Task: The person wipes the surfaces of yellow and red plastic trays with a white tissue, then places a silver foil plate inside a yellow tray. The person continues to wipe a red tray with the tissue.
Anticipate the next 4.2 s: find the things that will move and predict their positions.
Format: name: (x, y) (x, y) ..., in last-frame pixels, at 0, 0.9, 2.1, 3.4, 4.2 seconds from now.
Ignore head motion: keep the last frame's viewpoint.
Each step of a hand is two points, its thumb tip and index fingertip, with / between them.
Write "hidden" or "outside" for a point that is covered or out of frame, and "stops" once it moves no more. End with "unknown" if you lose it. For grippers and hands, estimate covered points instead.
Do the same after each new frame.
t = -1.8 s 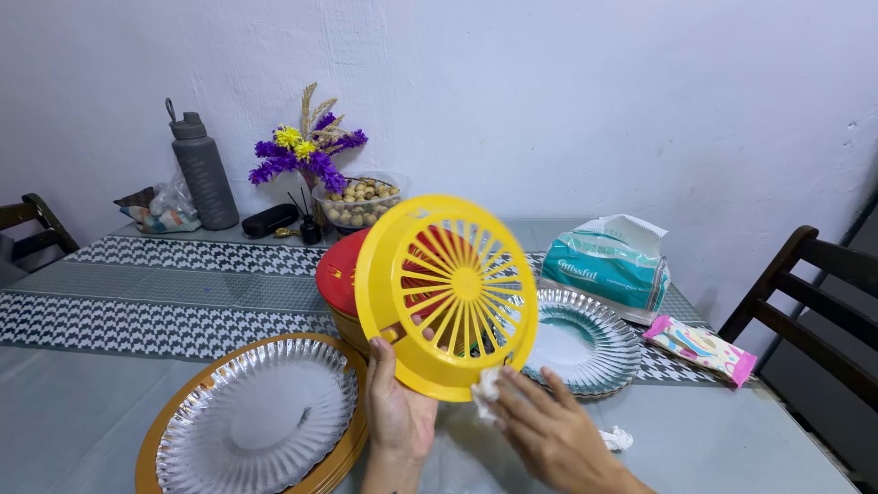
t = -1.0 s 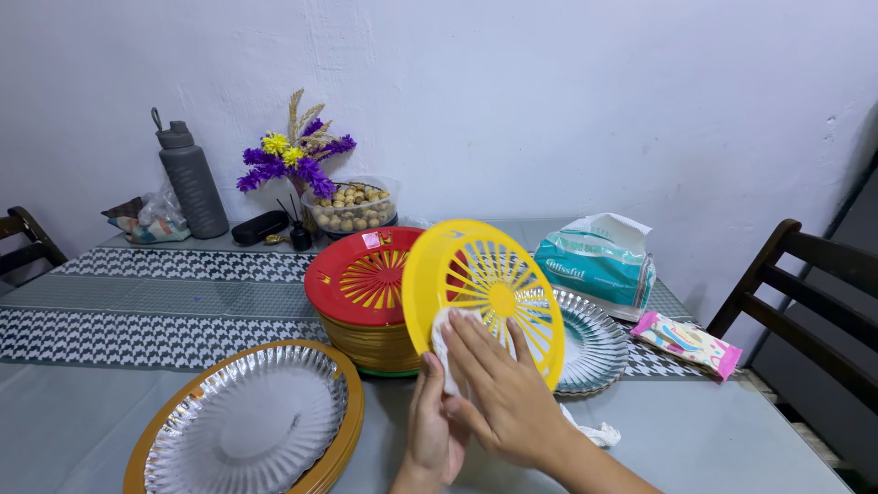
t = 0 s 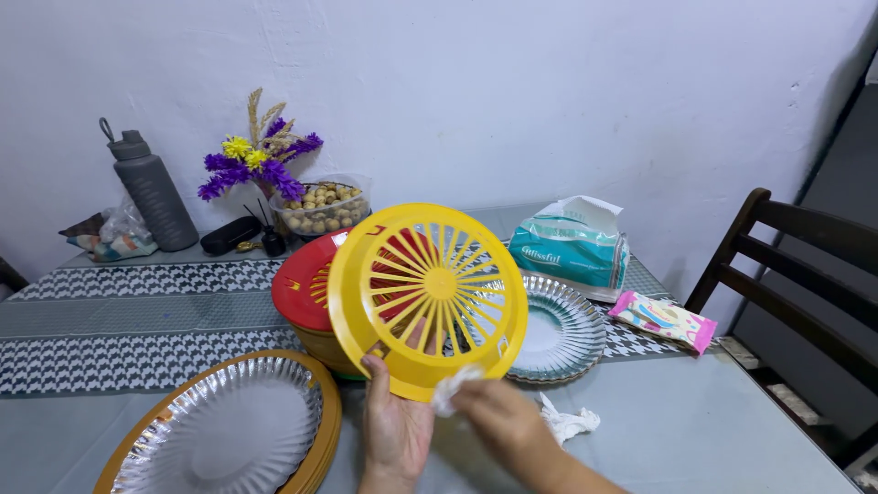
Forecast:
yellow slotted plastic tray: (431, 298) (462, 319) (474, 310) (489, 319) (468, 309)
white tissue: (454, 390) (564, 328) (506, 343) (485, 381) (489, 378)
left hand: (362, 358)/(392, 318) (368, 349)/(402, 325) (495, 411)/(490, 367) (501, 427)/(506, 393) (459, 402)/(455, 337)
right hand: (473, 414)/(458, 395) (562, 317)/(556, 310) (517, 369)/(509, 349) (499, 384)/(497, 372) (508, 378)/(499, 363)

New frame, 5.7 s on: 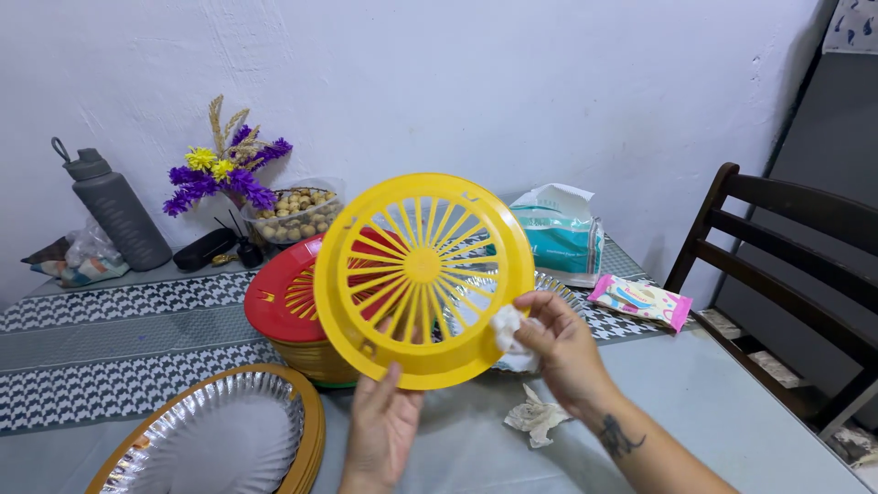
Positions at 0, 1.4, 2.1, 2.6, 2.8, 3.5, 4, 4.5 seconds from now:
yellow slotted plastic tray: (424, 279) (396, 301) (406, 301) (432, 301) (419, 295) (417, 298) (430, 301) (468, 315)
white tissue: (512, 338) (482, 360) (467, 353) (544, 327) (523, 337) (439, 384) (453, 368) (495, 342)
left hand: (393, 367)/(391, 328) (416, 367)/(424, 340) (437, 378)/(445, 348) (439, 381)/(458, 355) (387, 365)/(411, 333) (406, 362)/(440, 341) (428, 371)/(452, 347) (472, 394)/(483, 372)
right hand: (518, 324)/(520, 307) (494, 378)/(480, 360) (492, 366)/(474, 349) (541, 310)/(540, 306) (518, 319)/(519, 314) (471, 401)/(450, 391) (475, 384)/(463, 372) (499, 340)/(496, 329)

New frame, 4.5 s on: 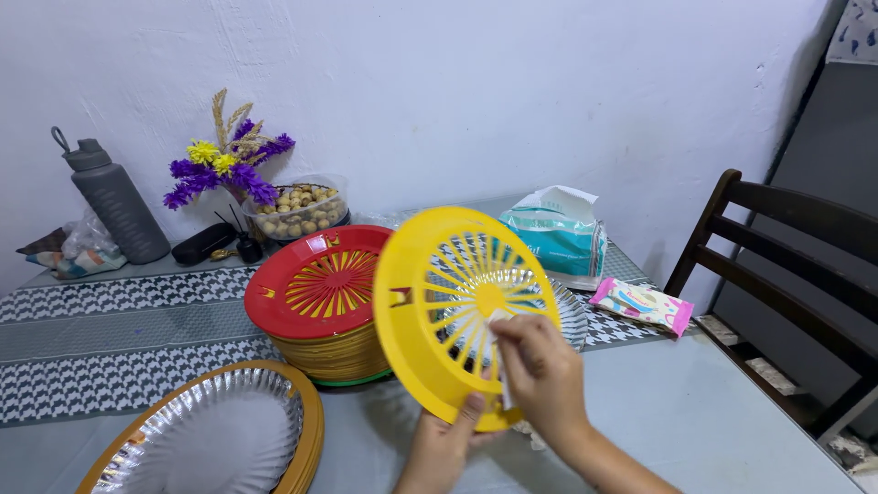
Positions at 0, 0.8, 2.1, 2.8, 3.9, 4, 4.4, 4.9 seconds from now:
yellow slotted plastic tray: (471, 316) (457, 306) (421, 308) (419, 316) (433, 308) (460, 313) (453, 313) (440, 311)
white tissue: (499, 343) (475, 354) (520, 343) (515, 340) (494, 405) (498, 397) (491, 368) (498, 367)
left hand: (474, 395)/(485, 373) (465, 386)/(474, 373) (460, 397)/(458, 362) (464, 407)/(459, 360) (478, 411)/(481, 386) (492, 428)/(492, 392) (490, 425)/(483, 382) (483, 416)/(471, 359)
right hand: (504, 341)/(501, 330) (484, 372)/(479, 363) (529, 327)/(529, 316) (518, 336)/(515, 318) (490, 363)/(488, 352) (492, 358)/(491, 348) (490, 365)/(484, 356) (509, 345)/(506, 337)

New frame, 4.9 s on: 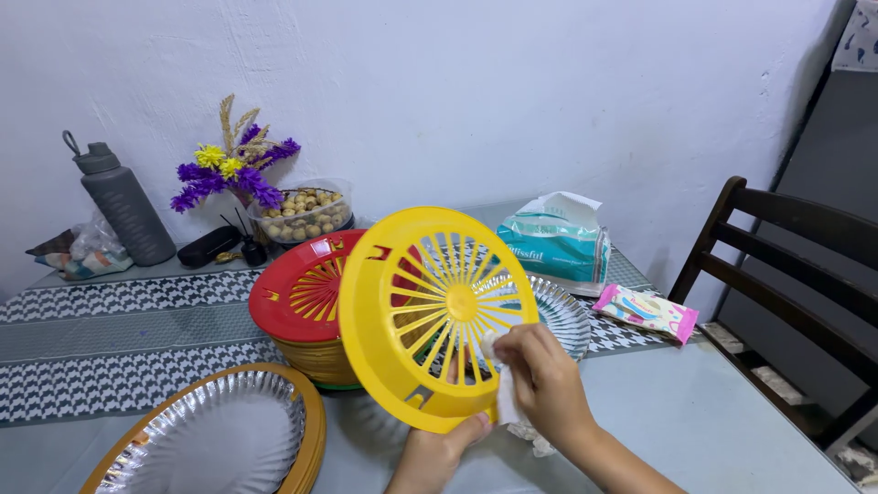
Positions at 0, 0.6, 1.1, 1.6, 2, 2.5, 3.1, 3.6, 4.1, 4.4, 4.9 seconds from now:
yellow slotted plastic tray: (443, 316) (466, 329) (443, 321) (426, 309) (437, 310) (478, 325) (488, 320) (409, 304) (432, 308) (466, 324) (407, 302)
white tissue: (501, 373) (500, 312) (548, 318) (515, 332) (463, 348) (504, 352) (534, 346) (536, 335) (482, 356) (501, 353) (525, 337)
left hand: (485, 422)/(474, 365) (485, 434)/(481, 373) (446, 413)/(445, 354) (401, 364)/(430, 342) (436, 377)/(450, 357) (470, 397)/(485, 372) (476, 399)/(492, 376) (417, 367)/(427, 344) (439, 384)/(448, 356) (467, 397)/(476, 368) (399, 368)/(412, 337)
right hand: (512, 351)/(509, 343) (522, 335)/(513, 314) (554, 315)/(549, 303) (520, 334)/(520, 322) (485, 371)/(473, 344) (503, 341)/(507, 333) (547, 318)/(543, 311) (548, 313)/(545, 306) (495, 354)/(496, 343) (504, 347)/(505, 337) (536, 324)/(532, 315)

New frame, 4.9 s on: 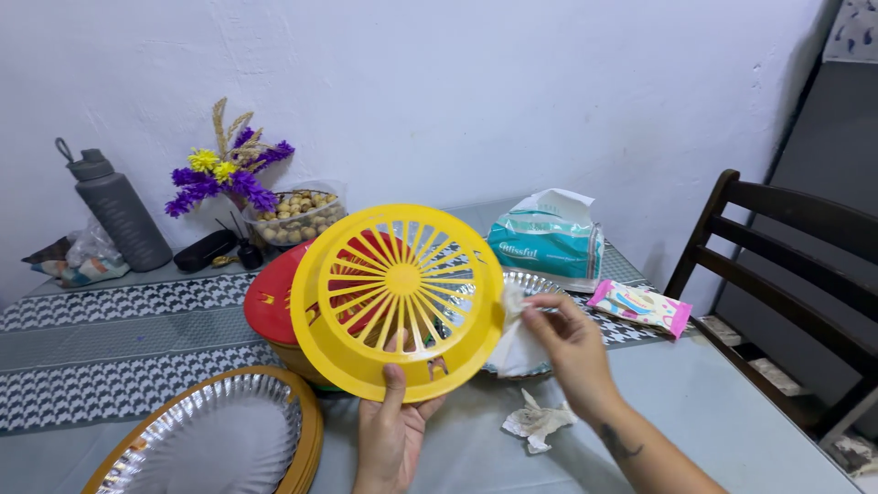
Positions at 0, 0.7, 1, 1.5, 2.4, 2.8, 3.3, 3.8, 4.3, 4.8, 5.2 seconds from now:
yellow slotted plastic tray: (398, 299) (491, 335) (456, 322) (437, 310) (395, 289) (476, 325) (482, 328) (485, 321) (474, 313) (512, 369) (435, 322)
white tissue: (516, 329) (582, 290) (573, 318) (538, 333) (477, 401) (538, 296) (461, 366) (574, 286) (559, 299) (570, 285) (576, 347)
left hand: (391, 365)/(404, 334) (437, 394)/(464, 375) (378, 370)/(405, 340) (465, 398)/(460, 355) (424, 394)/(422, 351) (470, 440)/(481, 386) (479, 438)/(481, 396) (470, 434)/(482, 398) (448, 416)/(458, 389) (415, 363)/(437, 354) (359, 356)/(374, 335)
right hand: (526, 317)/(523, 308) (580, 287)/(574, 283) (564, 296)/(560, 292) (550, 304)/(555, 296) (490, 358)/(484, 349) (552, 307)/(543, 287) (472, 380)/(465, 366) (594, 273)/(584, 268) (570, 287)/(562, 270) (609, 296)/(603, 283) (615, 311)/(610, 296)

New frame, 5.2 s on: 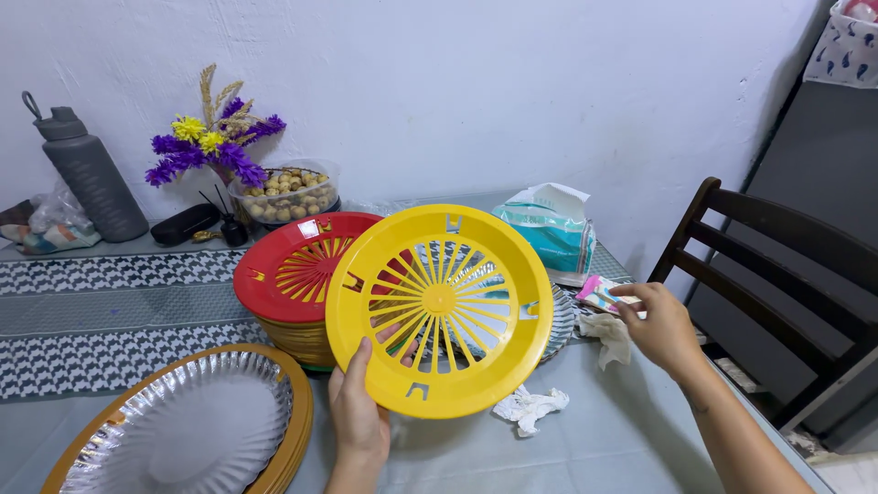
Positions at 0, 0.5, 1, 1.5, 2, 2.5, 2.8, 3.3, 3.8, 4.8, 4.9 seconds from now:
yellow slotted plastic tray: (439, 310) (425, 312) (523, 357) (503, 360) (462, 311) (440, 308) (453, 303) (458, 304) (498, 349) (480, 355) (456, 337)
crumpled white tissue: (530, 408) (538, 326) (455, 255) (463, 237) (364, 375) (503, 352) (445, 400) (421, 384) (429, 324) (484, 238) (513, 239)
left hand: (362, 340)/(375, 320) (358, 345)/(377, 322) (452, 395)/(461, 357) (448, 393)/(455, 353) (317, 377)/(394, 327) (332, 339)/(372, 321) (349, 351)/(387, 324) (355, 351)/(399, 322) (406, 357)/(428, 339) (395, 356)/(420, 349) (371, 350)/(400, 344)
right hand: (611, 310)/(607, 295) (560, 339)/(549, 321) (466, 274)/(464, 258) (481, 258)/(468, 241) (397, 396)/(384, 384) (522, 358)/(504, 342) (468, 408)/(450, 394) (438, 392)/(427, 380) (439, 354)/(427, 333) (491, 263)/(478, 240) (514, 260)/(508, 241)

